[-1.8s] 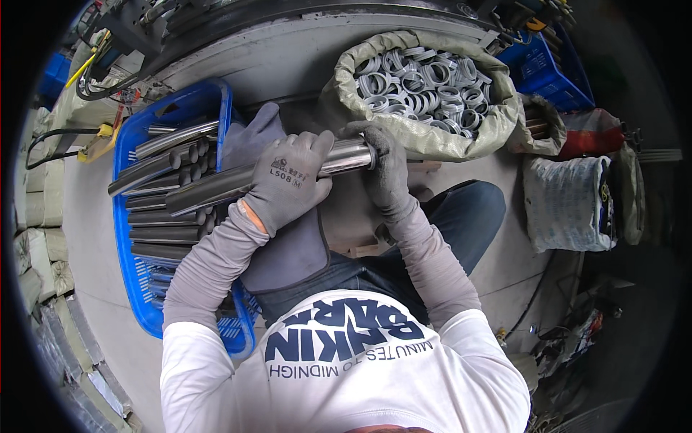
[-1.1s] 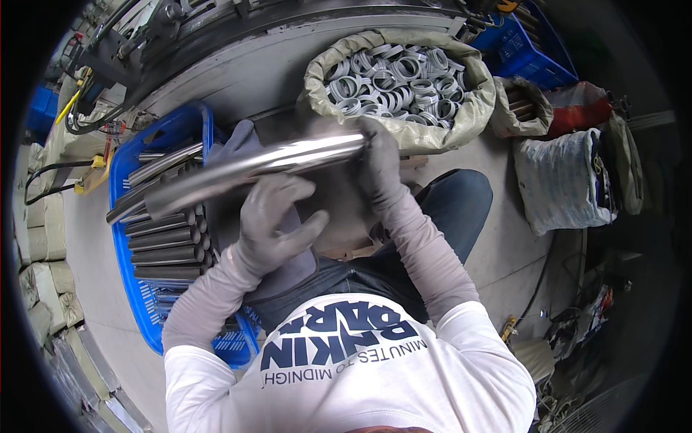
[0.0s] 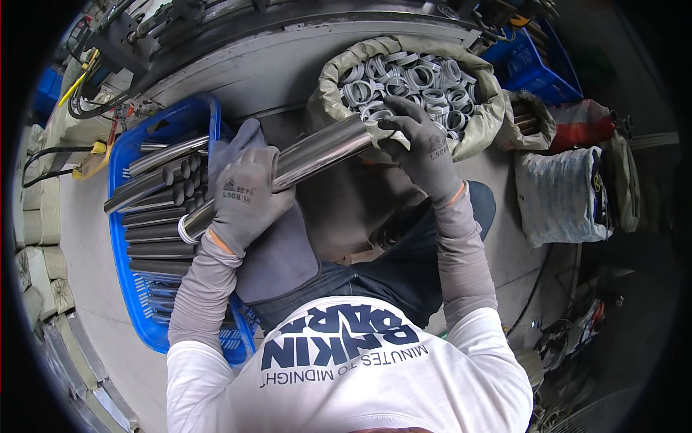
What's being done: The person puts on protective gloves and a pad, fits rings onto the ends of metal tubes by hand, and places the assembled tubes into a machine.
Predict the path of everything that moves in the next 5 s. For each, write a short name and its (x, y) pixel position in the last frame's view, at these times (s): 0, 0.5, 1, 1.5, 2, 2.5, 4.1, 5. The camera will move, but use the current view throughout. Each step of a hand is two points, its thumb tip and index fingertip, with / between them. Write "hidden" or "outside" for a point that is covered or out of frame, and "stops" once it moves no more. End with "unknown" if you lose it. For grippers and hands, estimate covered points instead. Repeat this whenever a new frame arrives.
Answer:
steel tube: (281, 172) (288, 172) (288, 175) (279, 176) (276, 176) (281, 175) outside outside
gray plastic ring: (186, 229) (188, 226) (187, 224) (181, 235) (184, 230) (185, 227) outside hidden
gray plastic ring: (381, 130) (383, 139) (376, 142) (364, 133) (370, 136) (371, 135) outside hidden
gray plastic ring: hidden hidden hidden hidden hidden (440, 109) (413, 118) (398, 132)
left hand: (287, 184)/(276, 160) (295, 186)/(286, 161) (297, 190)/(292, 159) (275, 196)/(269, 160) (277, 199)/(270, 162) (277, 197)/(271, 157) outside (148, 189)/(146, 165)
right hand: (387, 144)/(383, 115) (392, 133)/(378, 116) (360, 138)/(367, 116) (391, 98)/(395, 87) (420, 61)/(441, 71) (453, 104)/(444, 88) (401, 127)/(407, 106) (384, 138)/(393, 111)

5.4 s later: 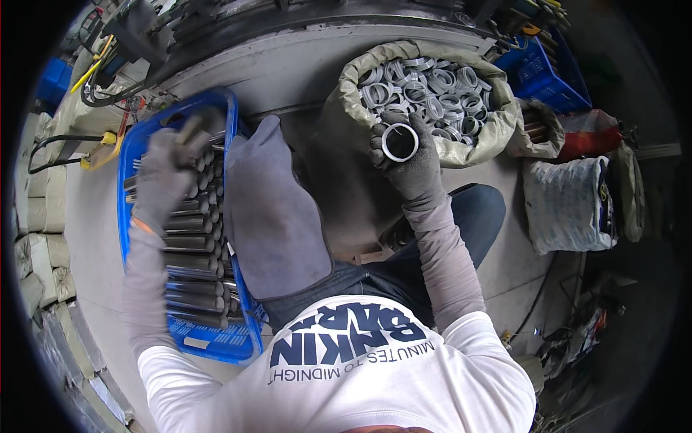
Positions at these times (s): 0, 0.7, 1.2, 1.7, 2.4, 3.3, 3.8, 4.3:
steel tube: (173, 149) (288, 187) (290, 163) (237, 69) (304, 172) stops
gray plastic ring: (400, 142) (374, 163) (387, 157) (275, 176) (198, 215) stops
left hand: (185, 169)/(180, 145) (317, 194)/(318, 164) (340, 219)/(342, 178) (253, 117)/(234, 78) (305, 191)/(303, 150) (308, 194)/(311, 152) (308, 194)/(305, 151) (305, 195)/(305, 154)
right hand: (413, 120)/(385, 116) (380, 141)/(360, 144) (380, 144)/(377, 136) (426, 113)/(437, 83) (395, 129)/(396, 122) (398, 134)/(382, 132) (415, 112)/(434, 109) (471, 124)/(448, 92)

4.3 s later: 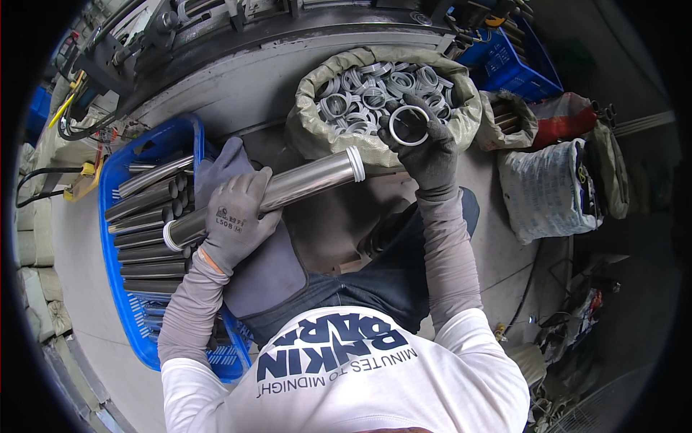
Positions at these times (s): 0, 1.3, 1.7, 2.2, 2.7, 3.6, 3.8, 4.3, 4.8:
steel tube: (263, 195) outside outside hidden hidden hidden hidden hidden hidden
steel tube: hidden hidden hidden hidden (158, 252) (255, 197) (252, 199) (241, 154) (259, 156)
gray plastic ring: (356, 163) outside outside hidden hidden hidden hidden hidden hidden
gray plastic ring: (409, 124) (388, 131) (385, 141) hidden hidden (347, 166) (342, 168) (360, 151) (170, 236)
left hand: (272, 212)/(268, 172) (254, 16)/outside (146, 238)/(144, 220) (177, 303)/(159, 275) (164, 265)/(143, 240) (294, 201)/(289, 162) (296, 201)/(291, 163) (215, 200)/(226, 158) (254, 191)/(239, 141)
right hand: (432, 125)/(407, 95) (395, 138)/(383, 121) (391, 137)/(379, 115) (292, 302)/(262, 285) (295, 334)/(265, 310) (345, 150)/(330, 147) (345, 148)/(327, 148) (353, 138)/(343, 128) (369, 125)/(380, 125)

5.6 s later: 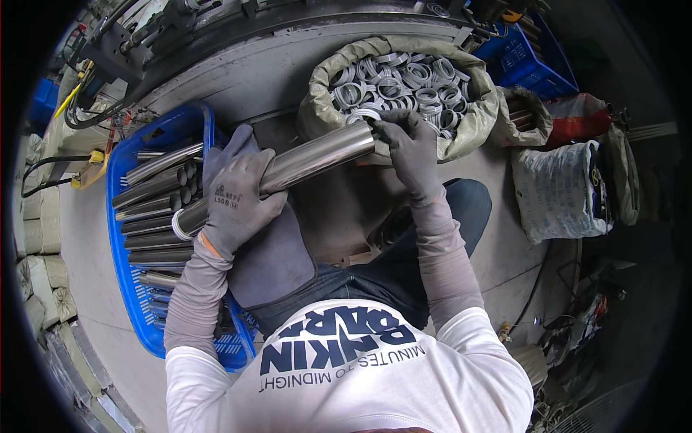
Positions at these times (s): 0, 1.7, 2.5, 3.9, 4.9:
steel tube: (276, 175) (277, 181) outside hidden hidden
steel tube: hidden hidden hidden (182, 283) (257, 194)
gray plastic ring: (181, 225) (178, 222) (171, 5) hidden hidden
gray plastic ring: (365, 117) (374, 152) outside hidden hidden
gray plastic ring: hidden hidden hidden (400, 121) (348, 161)
left hand: (276, 194)/(270, 155) (280, 202)/(277, 159) outside (184, 270)/(176, 243) (304, 193)/(301, 158)
right hand: (383, 121)/(381, 116) (359, 149)/(347, 137) (424, 116)/(431, 111) (397, 122)/(390, 111) (341, 148)/(329, 143)

